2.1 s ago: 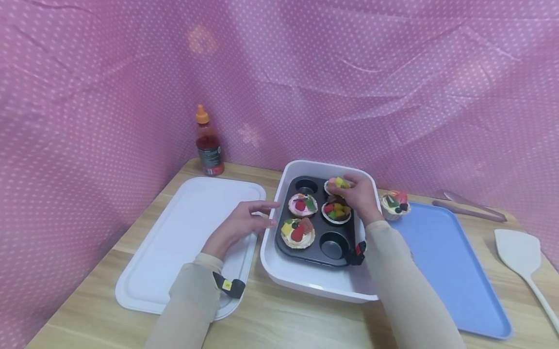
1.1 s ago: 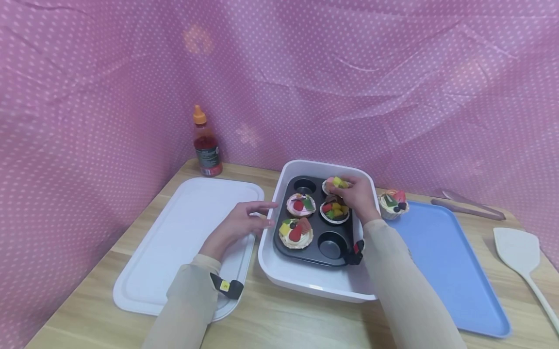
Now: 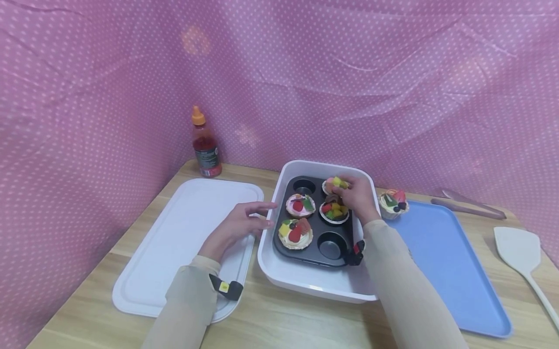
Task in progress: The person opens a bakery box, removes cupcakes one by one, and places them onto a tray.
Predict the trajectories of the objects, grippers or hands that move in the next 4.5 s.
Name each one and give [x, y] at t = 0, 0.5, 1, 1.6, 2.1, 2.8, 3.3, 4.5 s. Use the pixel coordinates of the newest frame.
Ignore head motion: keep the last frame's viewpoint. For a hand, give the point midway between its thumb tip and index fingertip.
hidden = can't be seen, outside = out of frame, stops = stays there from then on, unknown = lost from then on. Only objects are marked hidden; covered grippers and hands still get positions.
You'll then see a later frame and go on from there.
cupcake with yellow and peach fruit topping: [335, 187] [335, 187] [335, 187] [335, 187] [336, 186] [339, 182] [338, 182] [342, 177]
right hand: [330, 185] [330, 185] [329, 185] [330, 185] [332, 183] [335, 178] [335, 176] [339, 171]

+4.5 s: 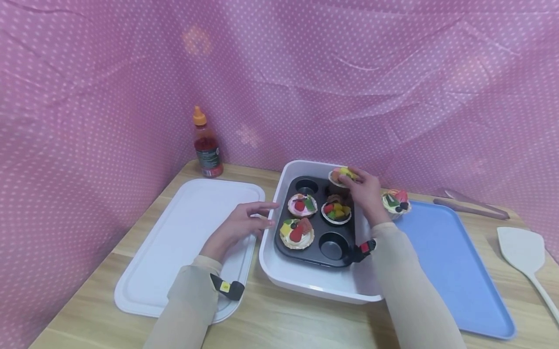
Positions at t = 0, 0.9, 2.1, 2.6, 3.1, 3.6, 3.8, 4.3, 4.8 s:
cupcake with yellow and peach fruit topping: [343, 177] [371, 160] [436, 186] [439, 195] [440, 202] [441, 206] stops
right hand: [341, 171] [377, 152] [438, 178] [439, 186] [439, 193] [441, 199] stops

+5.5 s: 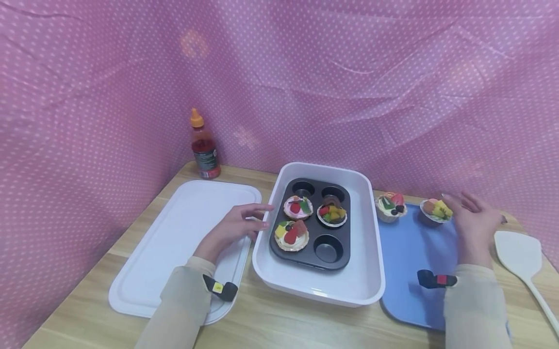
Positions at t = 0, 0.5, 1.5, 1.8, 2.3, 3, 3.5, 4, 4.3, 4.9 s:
right hand: [450, 192] [453, 179] [395, 168] [378, 169] [343, 180] [331, 192] [329, 201] [328, 204] stops

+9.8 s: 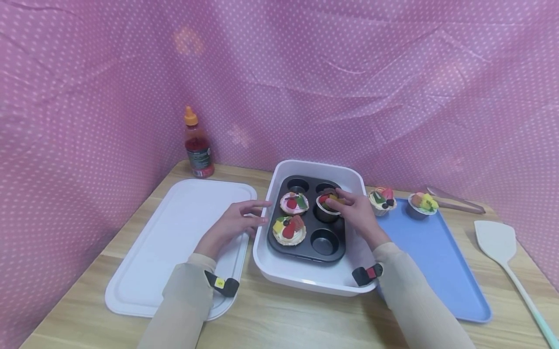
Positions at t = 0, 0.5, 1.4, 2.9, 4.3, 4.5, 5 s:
cupcake with mixed fruit and chocolate topping: [329, 206] [332, 203] [334, 200] [389, 201] [395, 222] [395, 226] [392, 231]
right hand: [328, 195] [330, 191] [334, 187] [390, 187] [392, 211] [391, 213] [387, 220]

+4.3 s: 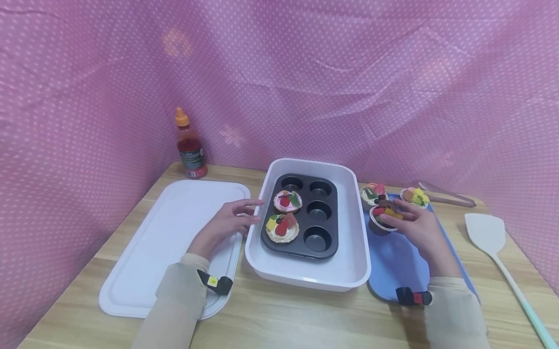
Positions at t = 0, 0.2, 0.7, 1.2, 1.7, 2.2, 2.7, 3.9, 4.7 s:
cupcake with mixed fruit and chocolate topping: [385, 217] [385, 221] [382, 226] stops
right hand: [382, 207] [382, 209] [378, 216] [379, 218] [379, 217] [397, 206] [394, 195] [317, 167] [288, 178]

